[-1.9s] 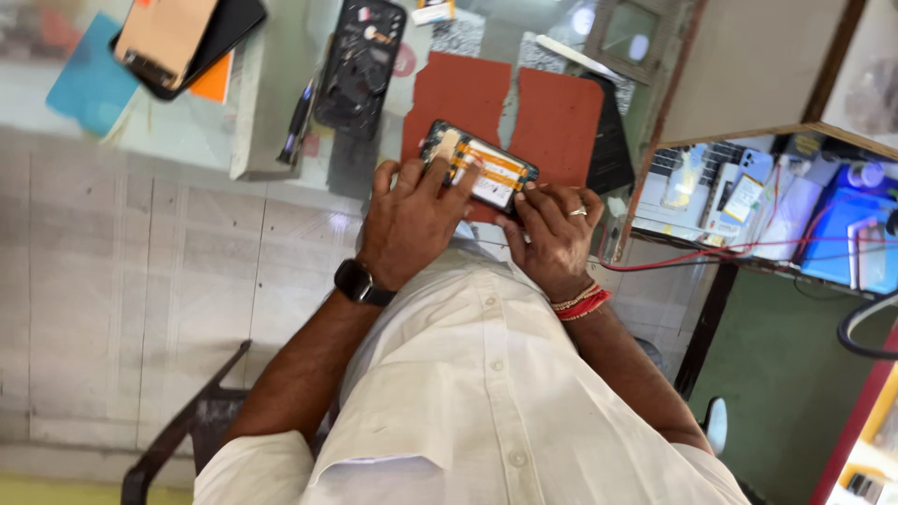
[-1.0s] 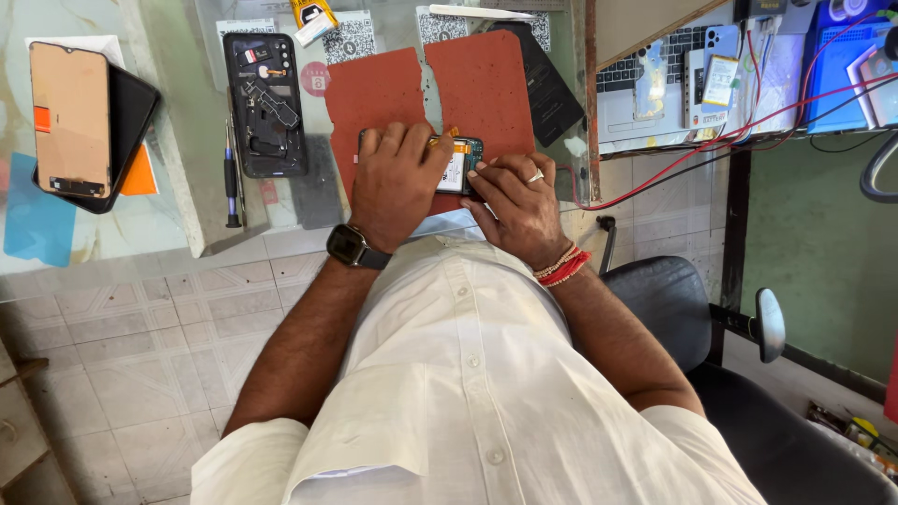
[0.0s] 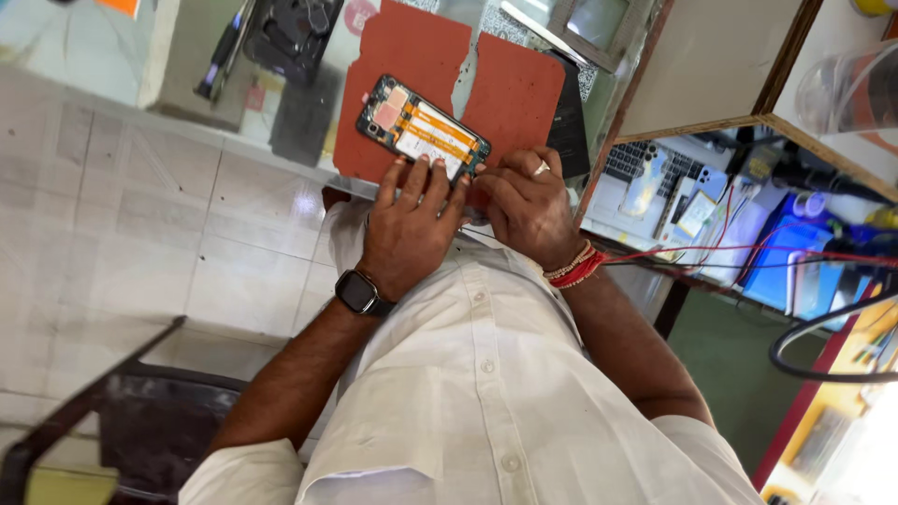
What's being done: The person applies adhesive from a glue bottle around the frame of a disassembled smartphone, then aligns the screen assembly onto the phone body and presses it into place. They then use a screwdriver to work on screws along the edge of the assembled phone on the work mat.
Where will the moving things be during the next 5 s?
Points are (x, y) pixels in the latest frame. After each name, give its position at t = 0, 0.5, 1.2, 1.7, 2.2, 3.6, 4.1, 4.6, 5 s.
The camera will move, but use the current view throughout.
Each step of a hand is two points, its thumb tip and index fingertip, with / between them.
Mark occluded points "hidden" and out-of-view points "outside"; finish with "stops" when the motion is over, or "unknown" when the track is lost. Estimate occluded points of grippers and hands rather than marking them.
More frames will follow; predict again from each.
left hand: (466, 214)/(461, 176) (483, 215)/(475, 181) (480, 215)/(470, 180) (485, 222)/(470, 181) (471, 217)/(467, 185) (464, 207)/(460, 197) (465, 218)/(462, 189) (469, 217)/(460, 185) (464, 239)/(456, 192)
right hand: (490, 192)/(480, 181) (504, 174)/(489, 165) (500, 171)/(481, 157) (500, 174)/(478, 158) (499, 173)/(481, 160) (490, 170)/(476, 156) (484, 174)/(473, 157) (479, 173)/(470, 152) (472, 173)/(466, 158)

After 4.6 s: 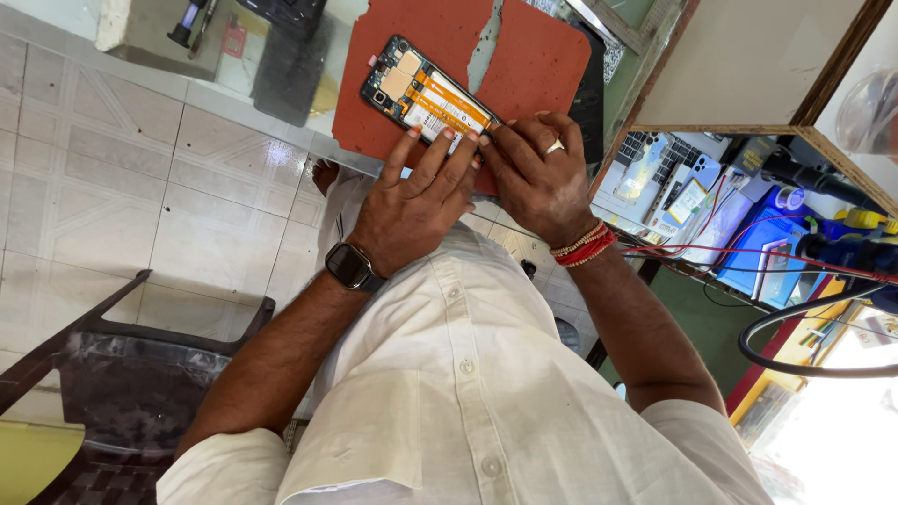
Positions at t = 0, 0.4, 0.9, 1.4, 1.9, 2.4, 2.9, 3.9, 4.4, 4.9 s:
small black speaker module: hidden outside outside outside outside outside outside (495, 145) (474, 148) (473, 149)
left hand: (476, 201)/(469, 167) (467, 222)/(464, 173) (437, 224)/(457, 158) (428, 218)/(448, 162) (423, 194)/(440, 151) (420, 178)/(441, 143) (418, 221)/(448, 153) (439, 218)/(467, 168) (443, 219)/(454, 136) (442, 216)/(454, 138)
right hand: (492, 157)/(486, 134) (485, 157)/(481, 141) (476, 153)/(472, 132) (440, 74)/(430, 54) outside outside outside (507, 148)/(521, 115) (483, 149)/(497, 118) (481, 150)/(495, 121)

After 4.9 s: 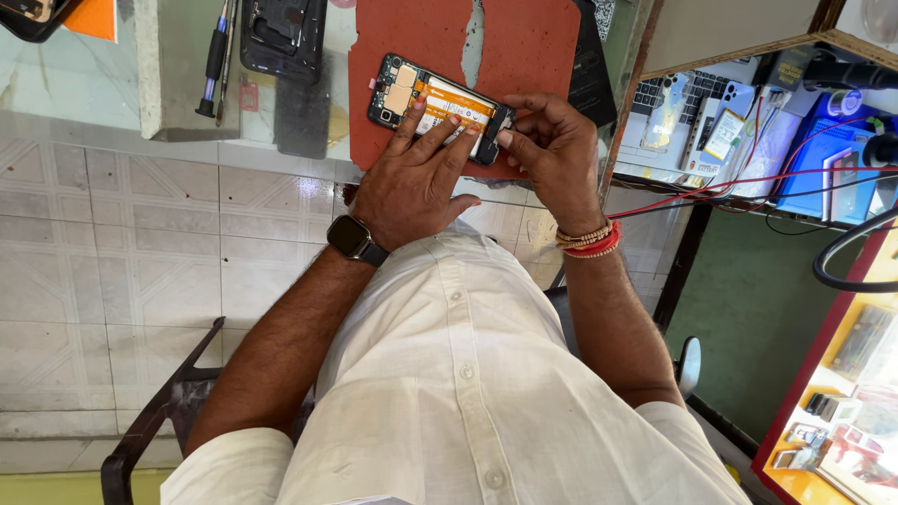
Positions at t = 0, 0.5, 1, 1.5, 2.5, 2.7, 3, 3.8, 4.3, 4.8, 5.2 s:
small black speaker module: (492, 135) (493, 134) (519, 155) (538, 158) (500, 137) stops
left hand: (476, 206)/(472, 130) (475, 206)/(473, 136) (476, 208)/(474, 133) (478, 208)/(476, 141) (477, 210)/(473, 140) (476, 210)/(473, 141) (477, 209)/(473, 141) (477, 207)/(474, 140) (475, 207)/(480, 157) (474, 208)/(479, 145) (475, 207)/(477, 143)
right hand: (500, 134)/(508, 103) (497, 133)/(506, 103) (530, 157)/(540, 150) (550, 179)/(555, 187) (512, 122)/(518, 109) (512, 119)/(517, 107) (515, 122)/(520, 110) (512, 120)/(515, 107) (506, 117)/(509, 104) stops

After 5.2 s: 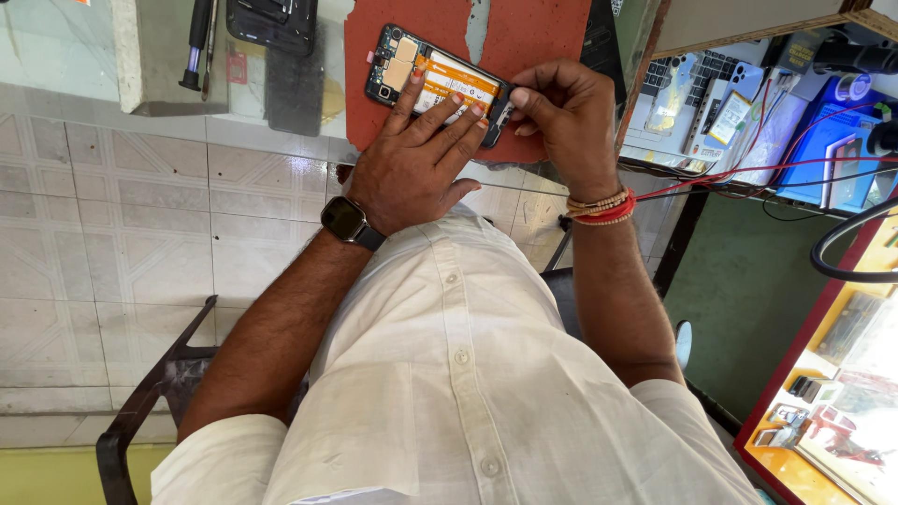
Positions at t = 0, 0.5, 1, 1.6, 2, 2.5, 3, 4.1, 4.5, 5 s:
left hand: (477, 190)/(481, 123) (478, 190)/(488, 131) (477, 187)/(488, 142) (482, 189)/(486, 137) (484, 186)/(495, 128) (489, 186)/(494, 125) (488, 184)/(492, 121) (464, 138)/(501, 113) (476, 137)/(486, 117) (486, 135)/(502, 120)
right hand: (516, 90)/(517, 82) (516, 85)/(517, 82) (511, 86)/(519, 81) (508, 84)/(513, 81) (508, 85)/(521, 81) (511, 106)/(518, 80) (502, 91)/(513, 80) (495, 120)/(501, 95) (489, 138)/(502, 105) (522, 212)/(533, 205)

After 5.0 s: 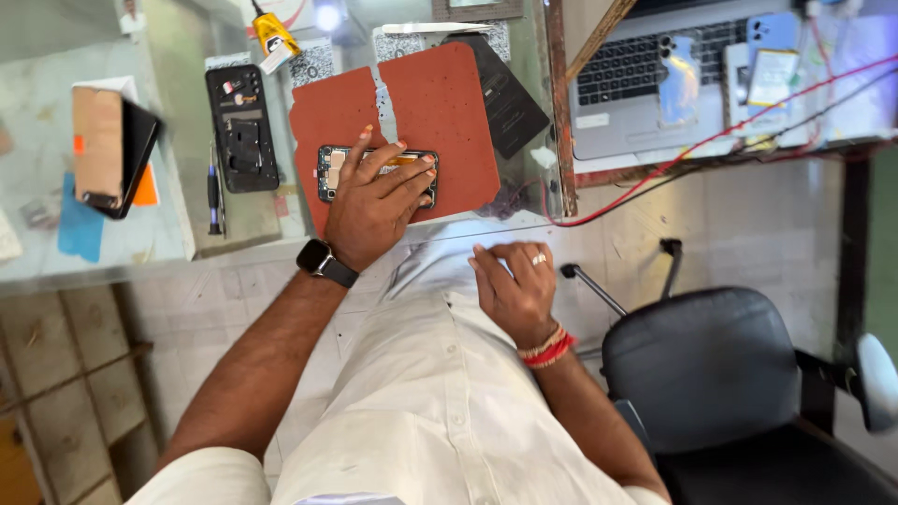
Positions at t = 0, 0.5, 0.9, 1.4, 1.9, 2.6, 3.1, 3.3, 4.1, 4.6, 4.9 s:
black and blue screwdriver: (213, 192) (213, 192) (213, 192) (213, 192) (213, 192) (213, 192) (213, 192) (213, 192) (231, 135) (246, 86) (318, 69)
left hand: (422, 197)/(429, 181) (438, 203)/(445, 138) (435, 201)/(446, 151) (426, 196)/(439, 143) (432, 197)/(453, 137) (428, 191)/(437, 126) (420, 189)/(407, 128) (409, 194)/(387, 126) (402, 192)/(374, 114) (375, 175)/(366, 140) (382, 180)/(388, 174)
right hand: (473, 256)/(476, 247) (514, 304)/(517, 293) (499, 305)/(502, 294) (488, 309)/(495, 299) (490, 317)/(499, 305) (446, 221)/(437, 198) (423, 192)/(411, 185) (411, 178)/(408, 176) (174, 224)/(182, 220) (171, 107)/(152, 86) (266, 88)/(237, 45)

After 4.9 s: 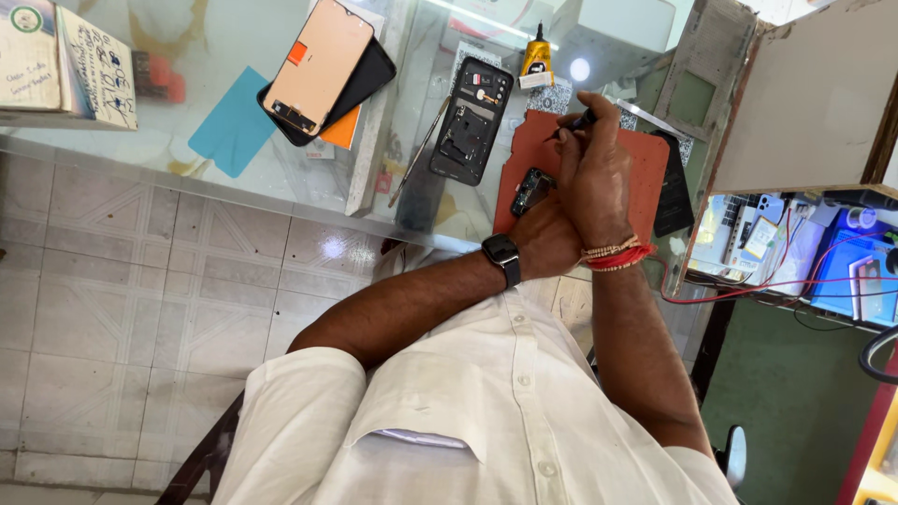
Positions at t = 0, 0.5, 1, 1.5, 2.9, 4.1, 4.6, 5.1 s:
black and blue screwdriver: (575, 123) (510, 152) (512, 152) (670, 220) (652, 237) (658, 274) (661, 261) (640, 244)
left hand: (597, 233)/(598, 230) (594, 219)/(603, 196) (598, 221)/(611, 191) (602, 242)/(604, 219) (610, 234)/(617, 227) (609, 249)/(615, 240) (599, 254)/(610, 239) (597, 251)/(609, 232)
right hand: (567, 130)/(584, 94) (499, 165)/(511, 125) (501, 163)/(516, 122) (696, 219)/(733, 205) (688, 240)/(713, 226) (665, 272)/(735, 277) (673, 260)/(736, 262) (649, 242)/(705, 237)

